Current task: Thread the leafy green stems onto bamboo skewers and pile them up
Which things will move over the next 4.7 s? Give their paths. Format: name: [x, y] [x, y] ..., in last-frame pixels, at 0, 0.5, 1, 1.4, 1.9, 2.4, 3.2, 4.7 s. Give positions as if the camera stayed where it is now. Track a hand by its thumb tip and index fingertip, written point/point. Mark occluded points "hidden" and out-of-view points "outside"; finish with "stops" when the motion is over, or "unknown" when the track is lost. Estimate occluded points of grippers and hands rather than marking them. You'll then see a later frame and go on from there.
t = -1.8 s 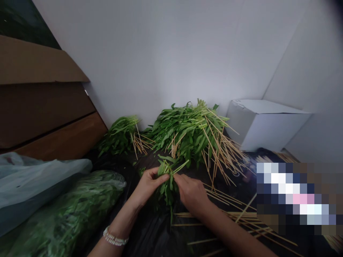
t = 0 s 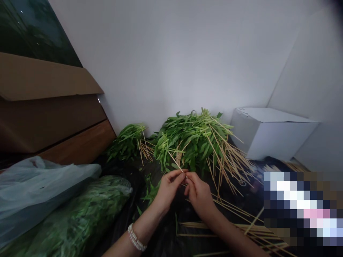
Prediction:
bamboo skewer threaded with greens: [167, 152] [136, 130] [136, 132] [135, 134] stops
handful of leaf scraps: [150, 193] [150, 193] [150, 193] [150, 193] [150, 193] [155, 195] [121, 219] hidden
left hand: [186, 174]/[187, 171] [153, 138]/[153, 138] unknown
right hand: [189, 180]/[183, 179] [184, 187]/[178, 178] [183, 190]/[176, 182] [183, 192]/[175, 185] [187, 182]/[182, 177] [196, 171]/[193, 168] [191, 180]/[188, 177] [182, 221]/[175, 220]

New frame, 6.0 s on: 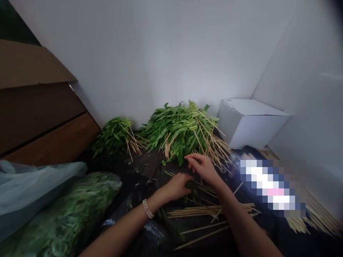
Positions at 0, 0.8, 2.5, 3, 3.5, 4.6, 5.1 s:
translucent white plastic bag: [31, 188] [31, 188] [31, 188] [31, 188] [31, 188] [92, 153] [122, 178]
right hand: [188, 159]/[185, 159] [255, 149]/[246, 145] [223, 193]/[218, 195] [199, 191]/[195, 194] [197, 193]/[193, 196] [162, 181]/[161, 161] [159, 171]/[161, 169]

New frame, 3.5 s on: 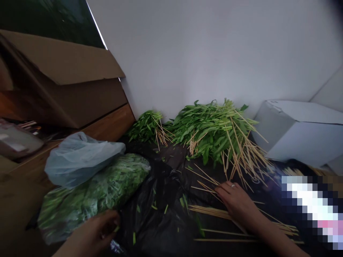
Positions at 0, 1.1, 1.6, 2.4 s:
translucent white plastic bag: [80, 158] [145, 133] [156, 160] [157, 154]
left hand: [111, 231]/[114, 223] [127, 105]/[126, 113] [143, 131]/[140, 122] [136, 158]/[132, 159]
right hand: [222, 193]/[217, 195] [191, 172]/[191, 153] [186, 163]/[187, 161] [182, 142]/[184, 146]

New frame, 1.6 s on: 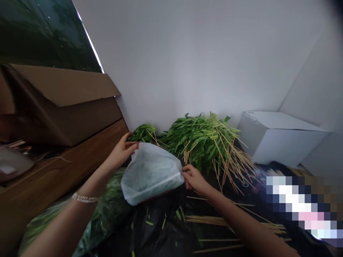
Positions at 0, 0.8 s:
left hand: [140, 145]/[136, 137] [132, 172]/[128, 174]
right hand: [181, 173]/[182, 171] [176, 153]/[178, 157]

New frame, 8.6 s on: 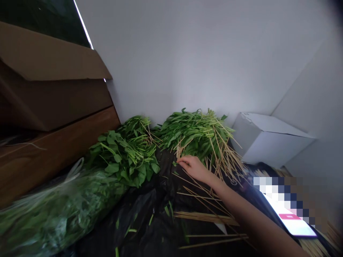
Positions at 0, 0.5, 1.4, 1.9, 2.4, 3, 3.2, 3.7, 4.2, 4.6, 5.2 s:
bunch of broad-leafed greens: [126, 158] [126, 158] [112, 149] [107, 153] stops
single leafy green stem: hidden hidden hidden hidden hidden [104, 141] [105, 131] [163, 169] [167, 161] [162, 158] [163, 164]
left hand: outside/[140, 229] [100, 197]/[115, 173] [123, 147]/[132, 135] [97, 137]/[98, 137] [102, 132]/[103, 133] [110, 149]/[105, 144] [108, 132]/[101, 126] [169, 166]/[170, 170] [155, 157]/[156, 155] [158, 165]/[161, 162] [160, 167]/[165, 163]
right hand: [179, 163]/[175, 164] [174, 174]/[169, 176] [187, 188]/[182, 190] [181, 189]/[176, 190] [176, 195]/[171, 197] [167, 177]/[161, 178] [169, 175]/[164, 176] [180, 164]/[176, 163] [187, 163]/[186, 164] [185, 165]/[185, 163] [179, 169]/[178, 166]

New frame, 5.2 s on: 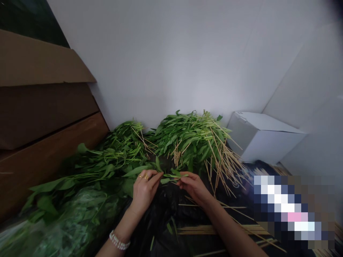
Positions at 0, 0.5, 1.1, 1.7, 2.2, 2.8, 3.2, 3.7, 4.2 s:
single leafy green stem: [162, 174] [163, 174] [162, 176] [157, 176] [162, 179] [160, 178] [159, 178] [161, 178] [165, 183]
left hand: [159, 178]/[164, 173] [160, 177]/[162, 174] [158, 177]/[160, 175] [135, 165]/[135, 164] [161, 180]/[164, 176] [156, 179]/[158, 179] [148, 173]/[150, 174] [161, 179]/[158, 176] [164, 185]/[167, 181]
right hand: [180, 179]/[179, 175] [182, 175]/[181, 174] [177, 178]/[177, 179] [179, 175]/[180, 179] [176, 180]/[176, 184] [174, 183]/[173, 186] [176, 180]/[177, 186] [177, 182]/[176, 187] [174, 185]/[174, 191]

